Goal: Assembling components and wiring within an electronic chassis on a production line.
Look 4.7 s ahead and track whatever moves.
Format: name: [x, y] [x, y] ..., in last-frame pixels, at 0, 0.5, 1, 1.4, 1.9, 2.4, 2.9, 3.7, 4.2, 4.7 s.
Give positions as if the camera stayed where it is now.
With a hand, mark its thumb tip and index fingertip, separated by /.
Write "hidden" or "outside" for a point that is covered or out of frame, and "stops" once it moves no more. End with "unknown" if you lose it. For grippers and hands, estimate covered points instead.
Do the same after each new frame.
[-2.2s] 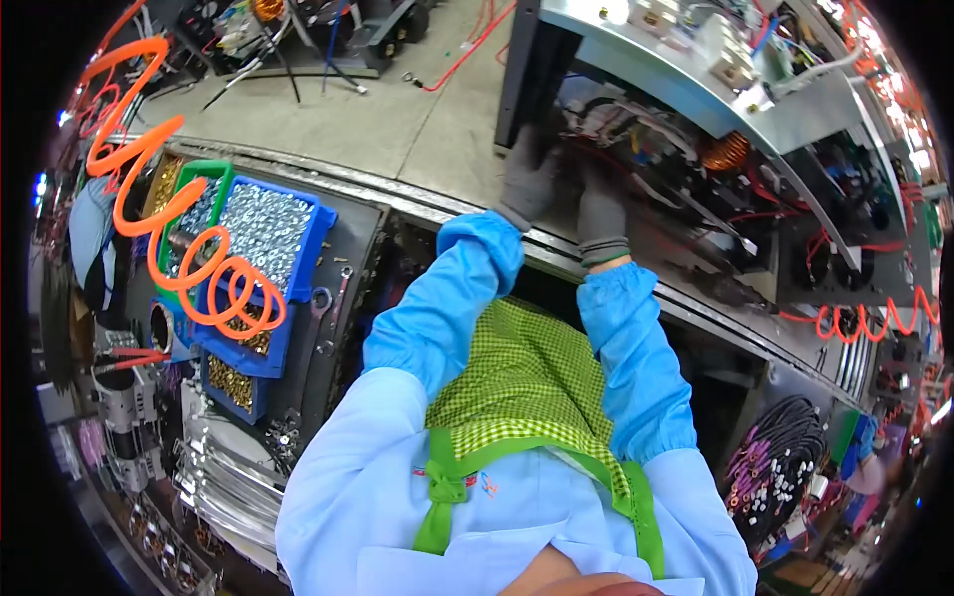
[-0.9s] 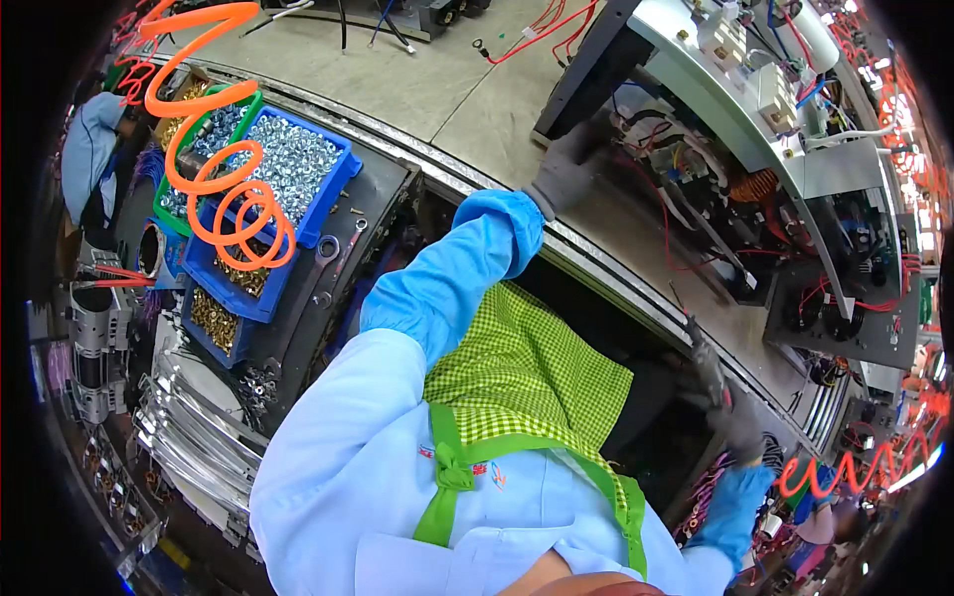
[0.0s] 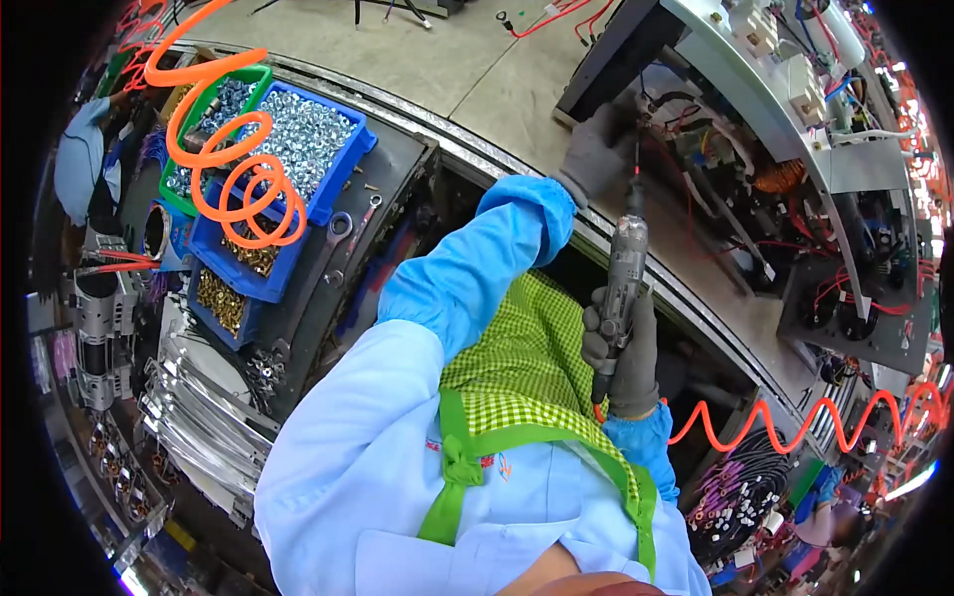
gray pneumatic screwdriver: [625, 268] [627, 266] [624, 266] [613, 263] [604, 264] [606, 274] [612, 275] [590, 257] [591, 249] [590, 245]
left hand: [635, 134]/[630, 112] [634, 135]/[633, 111] [632, 131]/[631, 109] [637, 132]/[631, 109] [643, 138]/[638, 112] [634, 137]/[628, 111] [637, 141]/[616, 97] [643, 132]/[629, 108] [649, 138]/[643, 128] [660, 133]/[649, 126]
right hand: [645, 294]/[601, 295] [641, 291]/[599, 294] [653, 291]/[596, 291] [646, 286]/[584, 287] [632, 281]/[574, 278] [627, 296]/[577, 294] [631, 301]/[586, 300] [625, 267]/[563, 267] [626, 264]/[559, 262] [618, 261]/[554, 260]

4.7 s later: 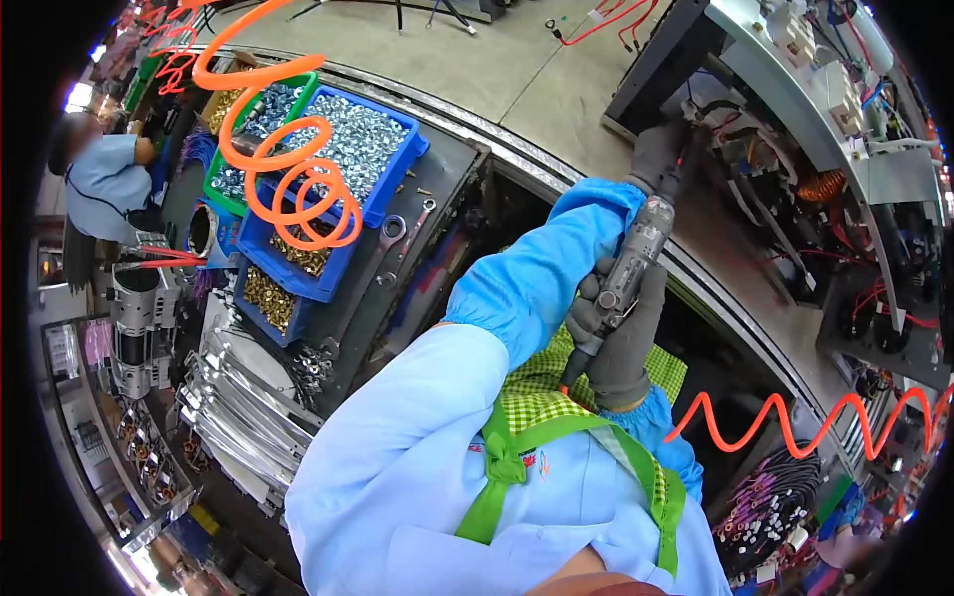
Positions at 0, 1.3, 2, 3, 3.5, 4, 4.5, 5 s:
gray pneumatic screwdriver: [639, 253] [633, 251] [636, 250] [766, 428] [787, 517] [789, 475] [787, 482] [830, 538]
left hand: [702, 139]/[691, 131] [693, 143]/[678, 137] [682, 153]/[680, 136] [670, 147]/[672, 137] [659, 150]/[659, 130] [649, 171]/[651, 151] [729, 200]/[726, 206] [704, 188]/[710, 171]
right hand: [666, 269]/[604, 267] [664, 268]/[600, 264] [669, 266]/[603, 266] [756, 454]/[723, 421] [772, 515]/[777, 504] [779, 479]/[783, 463] [782, 473]/[813, 464] [808, 542]/[855, 532]

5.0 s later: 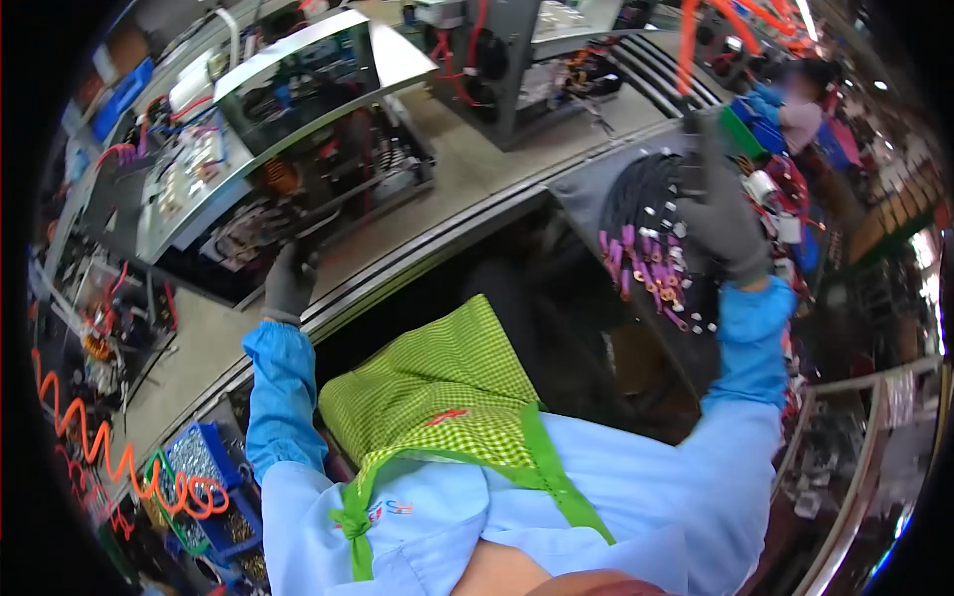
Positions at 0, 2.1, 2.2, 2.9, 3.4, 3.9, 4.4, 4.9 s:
wired metal chassis with top shelf and twin fans: [261, 164] [429, 49] [457, 42] [495, 39] stops
open metal chassis with copper coil and white leads: [107, 328] [107, 328] [107, 328] [109, 322] [121, 310] [168, 242] [237, 182] [242, 183]
beige pallet board: [328, 253] [430, 148] [459, 147] [462, 130] stops
beige pallet board: [157, 365] [157, 365] [157, 365] [166, 359] [178, 351] [222, 296] [281, 254] [281, 254]
left hand: [302, 251]/[299, 237] [349, 54]/[343, 47] [400, 46]/[377, 35] [159, 316]/[146, 328] [192, 295]/[175, 302] [287, 232]/[261, 216] [150, 245]/[130, 256] [160, 259]/[150, 258]
right hand: [688, 202]/[702, 117] [649, 86]/[665, 77] [616, 96]/[627, 89] [449, 215]/[452, 195] [448, 218]/[450, 197] [289, 195]/[294, 168] [365, 138]/[368, 120] [365, 138]/[369, 121]

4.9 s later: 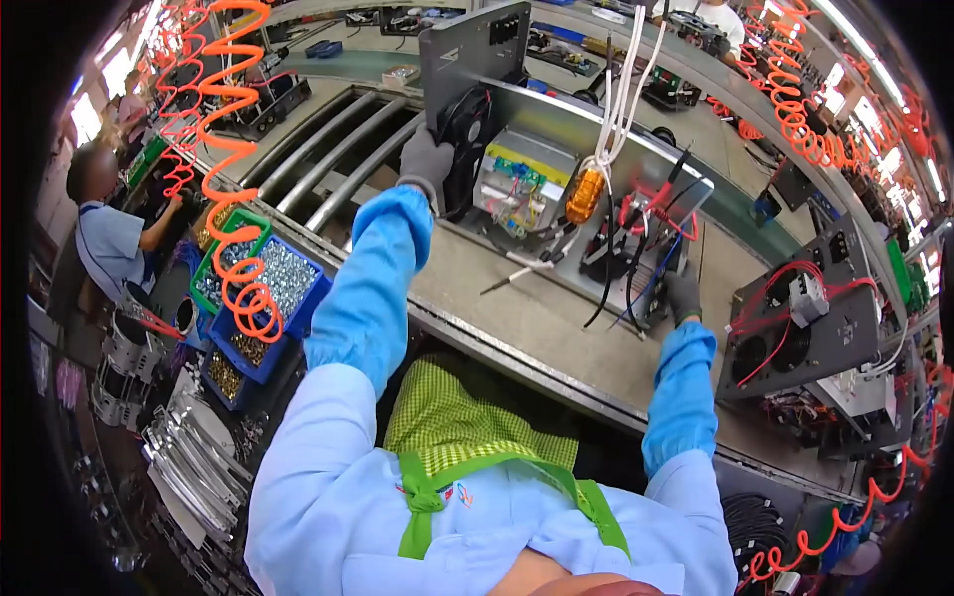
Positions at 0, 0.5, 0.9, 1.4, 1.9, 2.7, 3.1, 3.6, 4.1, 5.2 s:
open metal chassis with copper coil and white leads: [566, 186] [569, 203] stops
left hand: [446, 142]/[438, 127] [427, 154]/[418, 135] [435, 156]/[419, 120] [491, 135]/[482, 130] [466, 138]/[476, 120] [531, 285]/[548, 278] [626, 275]/[647, 261] [611, 274]/[615, 254] [635, 254]/[635, 241] [151, 336]/[149, 343]
right hand: [668, 275]/[682, 263] [673, 270]/[703, 244] [742, 224]/[738, 218] [742, 186]/[740, 172] [620, 275]/[629, 258] [545, 321]/[551, 323] [597, 324]/[595, 310] [698, 249]/[709, 250] [692, 232]/[672, 228] [679, 263]/[688, 245]

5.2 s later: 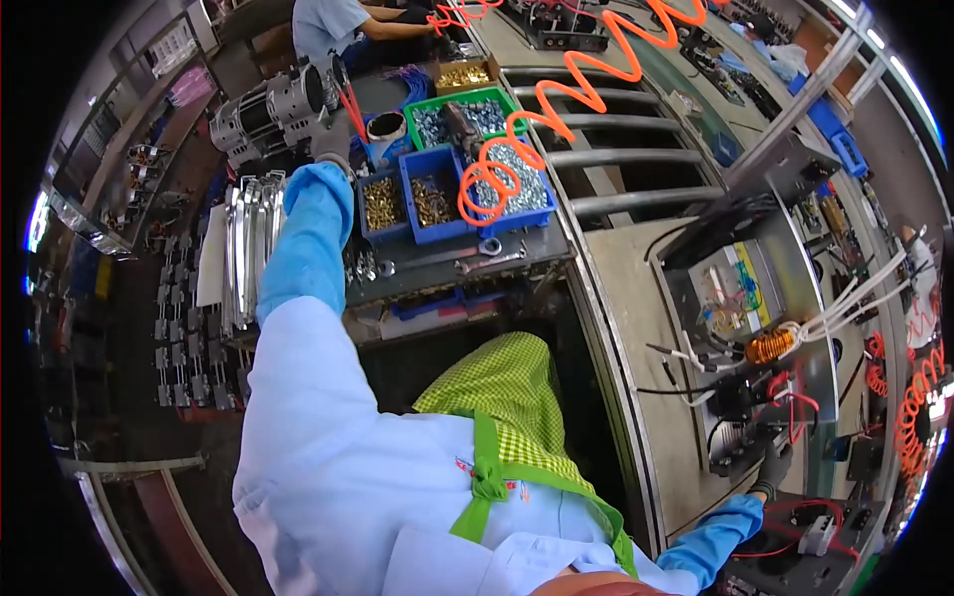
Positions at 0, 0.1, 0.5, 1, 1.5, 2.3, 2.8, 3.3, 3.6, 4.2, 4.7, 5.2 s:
thin red-handled brush: [350, 112] [368, 99] [338, 99] [625, 375] [709, 473] [711, 476] [717, 482] [562, 290] [321, 119] [362, 114] stops
left hand: [341, 116]/[331, 119] [374, 113]/[359, 117] [355, 101]/[344, 96] [614, 375]/[616, 363] [716, 475]/[706, 468] [715, 472]/[706, 470] [726, 476]/[716, 472] [555, 277]/[559, 272] [335, 120]/[340, 121] [377, 139]/[365, 137] [451, 208]/[457, 201] [449, 209]/[460, 201]
right hand: [769, 439]/[783, 432] [766, 445]/[778, 442] [767, 436]/[775, 438] [748, 446]/[753, 450] [747, 443]/[750, 449] [749, 446]/[752, 449] [749, 447]/[751, 452] [738, 456]/[744, 447] [793, 484]/[797, 483] [770, 404]/[779, 386] [596, 333]/[598, 313] [548, 342]/[548, 326]

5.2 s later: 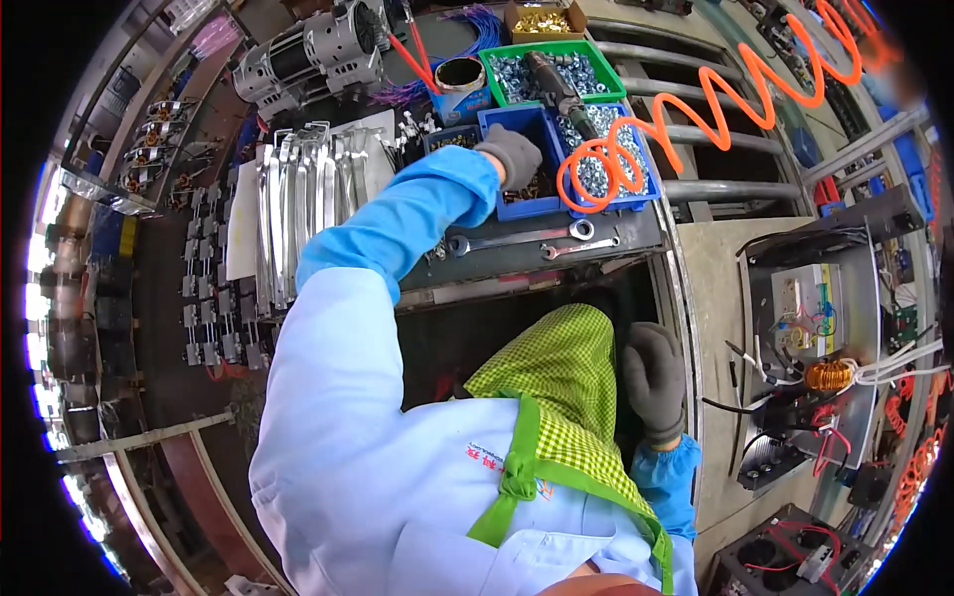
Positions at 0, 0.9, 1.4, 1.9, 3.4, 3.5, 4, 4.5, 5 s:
thin black wire with white connector: hidden hidden hidden hidden [556, 126] [609, 133] [752, 442] [792, 466] [792, 436]
small brass screw: [522, 176] [575, 365] hidden hidden hidden hidden hidden [773, 511] [811, 487]
left hand: [516, 172]/[527, 162] [596, 222]/[600, 187] [622, 133]/[627, 125] [534, 60]/[532, 46] [523, 50]/[550, 83] [587, 69]/[611, 105] [745, 508]/[752, 502] [782, 501]/[775, 495] [809, 486]/[802, 483]
right hand: [637, 352]/[640, 334] [585, 345]/[569, 338] [618, 380]/[616, 368] [646, 381]/[632, 371] [648, 377]/[622, 356] [654, 377]/[624, 352] [751, 504]/[729, 512] [764, 520]/[784, 508] [802, 495]/[808, 492]

